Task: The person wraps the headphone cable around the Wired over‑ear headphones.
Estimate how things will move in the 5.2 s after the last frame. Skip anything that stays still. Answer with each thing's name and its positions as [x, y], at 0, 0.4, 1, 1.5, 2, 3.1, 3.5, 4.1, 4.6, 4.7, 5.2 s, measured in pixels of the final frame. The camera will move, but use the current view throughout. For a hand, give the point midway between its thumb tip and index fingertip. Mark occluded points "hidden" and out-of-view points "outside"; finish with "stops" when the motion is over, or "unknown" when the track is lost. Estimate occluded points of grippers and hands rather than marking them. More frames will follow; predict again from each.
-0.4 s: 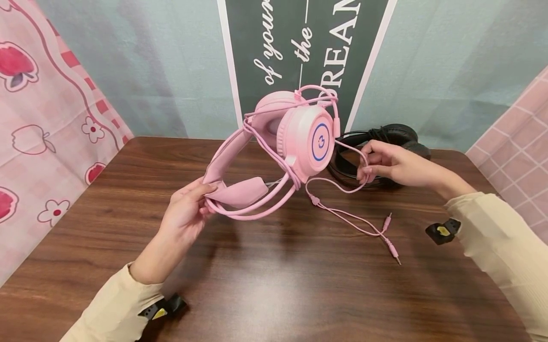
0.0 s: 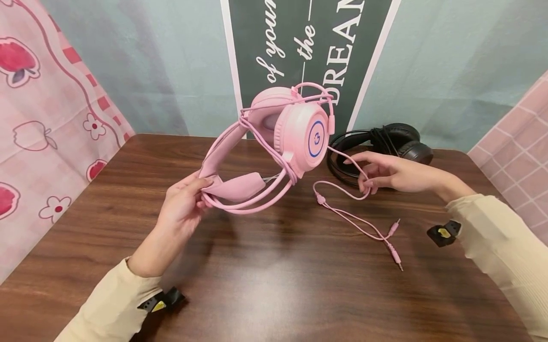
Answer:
pink wired over-ear headphones: [271, 150] [267, 155] [258, 153] [258, 153] [256, 151] [249, 150] [246, 144] [244, 142] [251, 143] [253, 144] [260, 153]
left hand: [216, 175] [211, 173] [204, 172] [205, 172] [203, 172] [201, 174] [197, 176] [197, 173] [204, 171] [205, 171] [214, 171]
right hand: [364, 174] [372, 178] [376, 183] [379, 187] [391, 171] [387, 175] [383, 185] [380, 192] [366, 204] [363, 204] [353, 201]

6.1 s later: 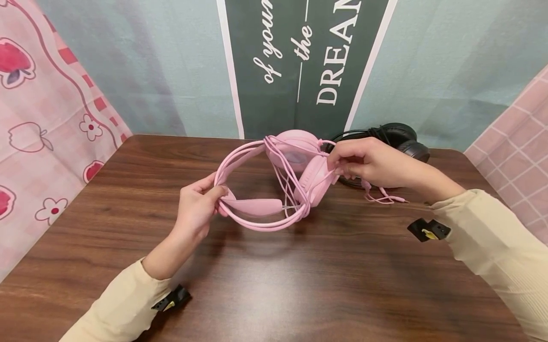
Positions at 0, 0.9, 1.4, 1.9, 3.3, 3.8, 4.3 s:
pink wired over-ear headphones: [278, 180] [285, 196] [288, 201] [302, 211] [341, 219] [336, 224] [324, 200]
left hand: [228, 181] [232, 189] [232, 193] [246, 198] [267, 202] [263, 203] [248, 190]
right hand: [341, 171] [360, 161] [367, 151] [359, 147] [342, 157] [349, 166] unknown

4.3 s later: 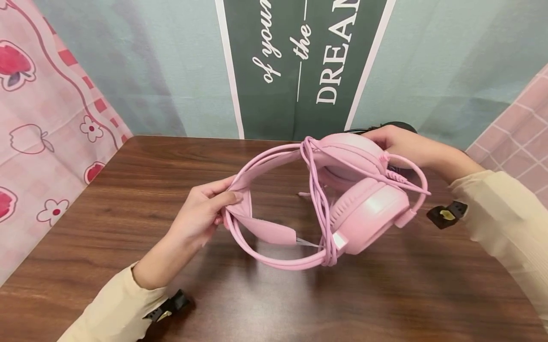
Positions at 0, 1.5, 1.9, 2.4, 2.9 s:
pink wired over-ear headphones: [324, 199] [286, 177] [283, 174] [281, 167] [280, 162]
left hand: [247, 189] [240, 170] [239, 168] [240, 165] [243, 159]

